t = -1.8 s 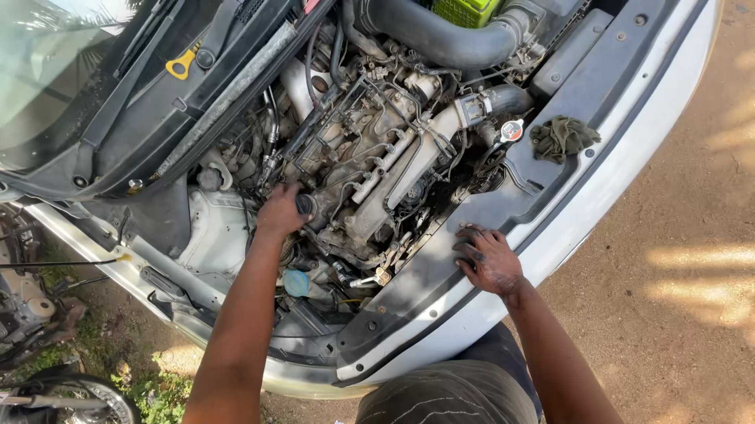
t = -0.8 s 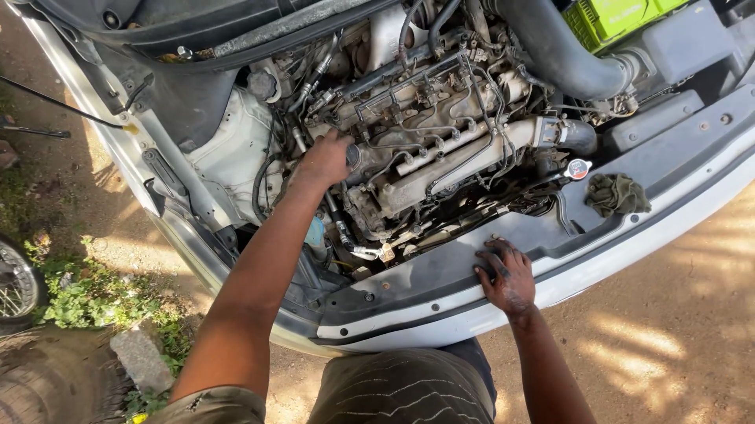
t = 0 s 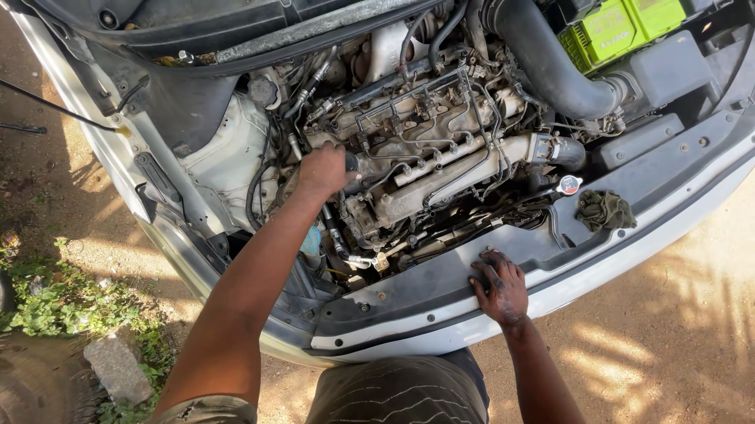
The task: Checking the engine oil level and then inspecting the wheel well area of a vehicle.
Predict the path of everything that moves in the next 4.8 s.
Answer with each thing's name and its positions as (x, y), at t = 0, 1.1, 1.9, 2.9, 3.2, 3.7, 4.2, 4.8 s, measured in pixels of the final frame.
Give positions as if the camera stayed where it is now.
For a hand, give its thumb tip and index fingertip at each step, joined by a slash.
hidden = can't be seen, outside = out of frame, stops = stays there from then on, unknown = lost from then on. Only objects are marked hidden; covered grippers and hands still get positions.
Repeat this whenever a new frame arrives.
black oil filler cap: (347, 163) (343, 156) (315, 196) (243, 252) (228, 261) stops
olive green rag: (603, 210) (603, 210) (603, 210) (496, 206) (358, 153) (348, 155) (355, 166) (391, 160)
left hand: (351, 180)/(342, 154) (338, 177)/(347, 144) (314, 207)/(313, 175) (256, 260)/(227, 236) (246, 267)/(215, 245) (241, 271)/(210, 250) stops
right hand: (472, 280)/(476, 265) (472, 280)/(476, 266) (472, 278)/(478, 256) (490, 212)/(493, 189) (358, 163)/(352, 145) (359, 173)/(367, 170) (363, 177)/(356, 170) (386, 166)/(379, 154)

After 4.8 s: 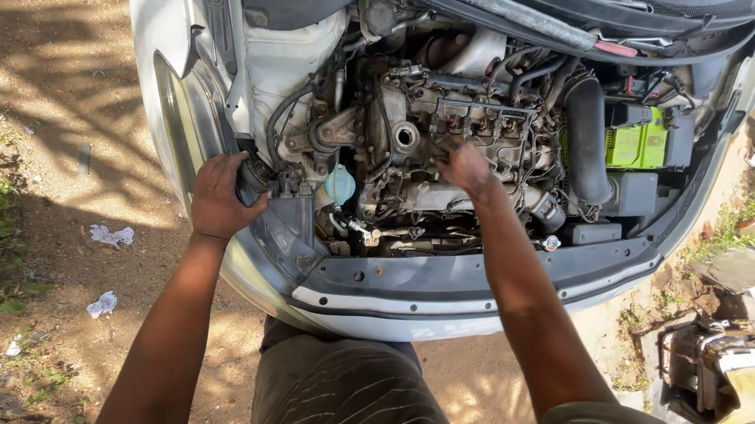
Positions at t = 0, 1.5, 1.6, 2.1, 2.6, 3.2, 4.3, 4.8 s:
olive green rag: (441, 155) (400, 252) (422, 282) (511, 288) (423, 168) (399, 156) (405, 166) (414, 152)
right hand: (438, 159)/(435, 145) (397, 254)/(398, 242) (424, 284)/(430, 274) (523, 299)/(532, 286) (421, 171)/(429, 159) (397, 146)/(400, 135) (416, 161)/(397, 146) (416, 129)/(419, 121)

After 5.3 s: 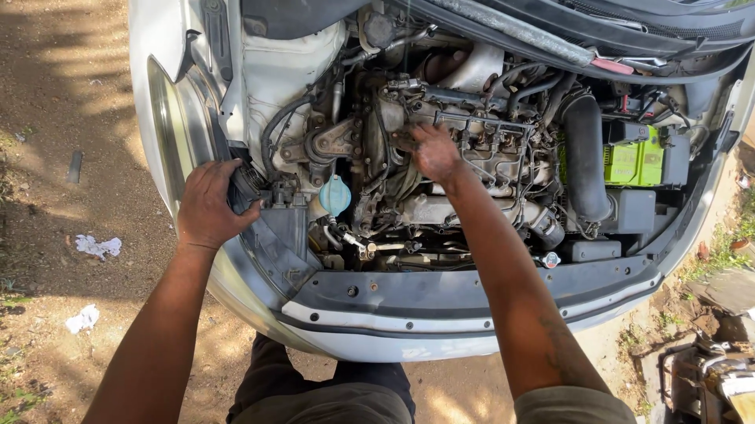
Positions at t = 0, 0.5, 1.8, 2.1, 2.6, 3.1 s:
olive green rag: (408, 155) (410, 181) (421, 153) (415, 164) (401, 172) (404, 173)
right hand: (414, 146)/(397, 141) (435, 168)/(437, 172) (415, 161)/(419, 149) (398, 172)/(416, 162) (386, 184)/(398, 164) (398, 182)/(419, 168)

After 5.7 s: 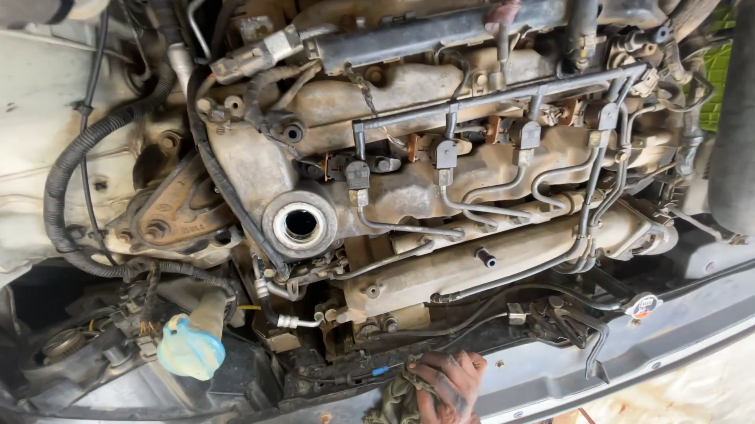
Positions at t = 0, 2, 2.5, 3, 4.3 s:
olive green rag: (401, 398) (389, 415) (389, 416) (399, 406) (325, 275)
right hand: (415, 385)/(414, 363) (394, 400)/(415, 388) (390, 405)/(411, 388) (397, 396)/(418, 391) (332, 309)/(315, 265)

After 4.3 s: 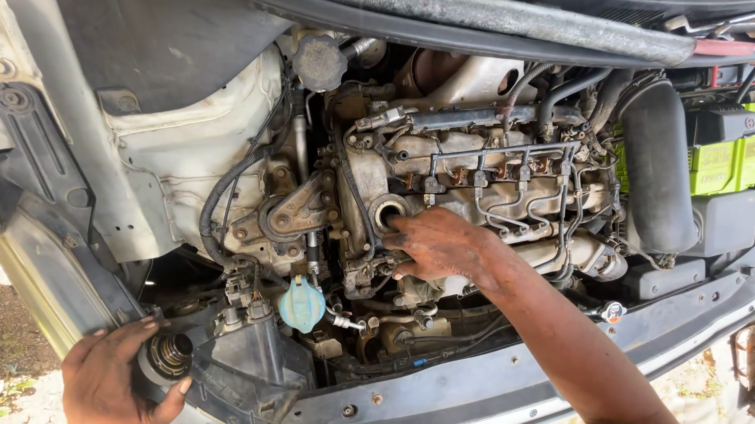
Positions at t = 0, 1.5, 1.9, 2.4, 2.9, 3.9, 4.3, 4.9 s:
black oil filler cap: (165, 358) (118, 395) (158, 356) (162, 344) (158, 332) (181, 398) outside (320, 380)
olive green rag: (398, 253) (427, 331) (435, 357) (452, 419) outside outside outside outside
left hand: (190, 370)/(145, 329) (133, 394)/(107, 361) (179, 366)/(138, 336) (190, 356)/(151, 319) (187, 347)/(152, 310) (216, 406)/(174, 365) outside (332, 414)/(326, 341)
right hand: (403, 277)/(389, 248) (445, 314)/(458, 308) (458, 330)/(466, 323) (473, 401)/(487, 351) outside outside outside outside/(466, 422)

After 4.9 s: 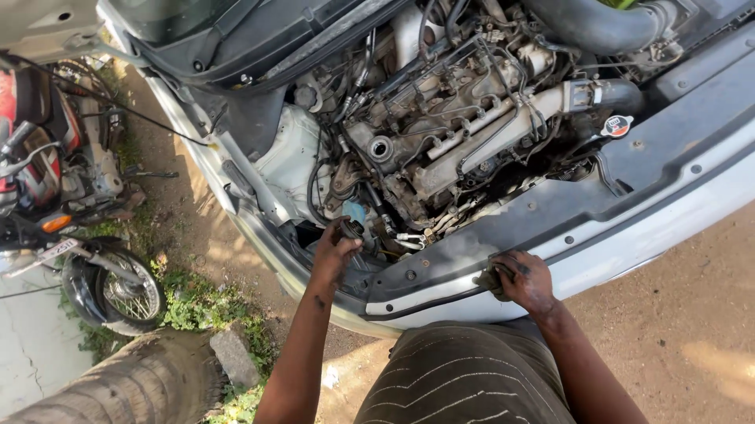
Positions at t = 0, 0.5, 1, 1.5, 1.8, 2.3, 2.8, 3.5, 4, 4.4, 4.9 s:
black oil filler cap: (348, 231) (371, 143) (379, 145) (380, 146) (376, 147) (379, 145) (378, 146) (377, 145) (377, 148) stops
left hand: (356, 243)/(349, 215) (378, 157)/(367, 127) (383, 157)/(371, 134) (383, 159)/(368, 141) (385, 152)/(358, 127) (385, 156)/(373, 129) (390, 152)/(378, 129) (387, 152)/(368, 140) (380, 159)/(361, 145) (386, 133)/(366, 142) (382, 139)/(369, 141)

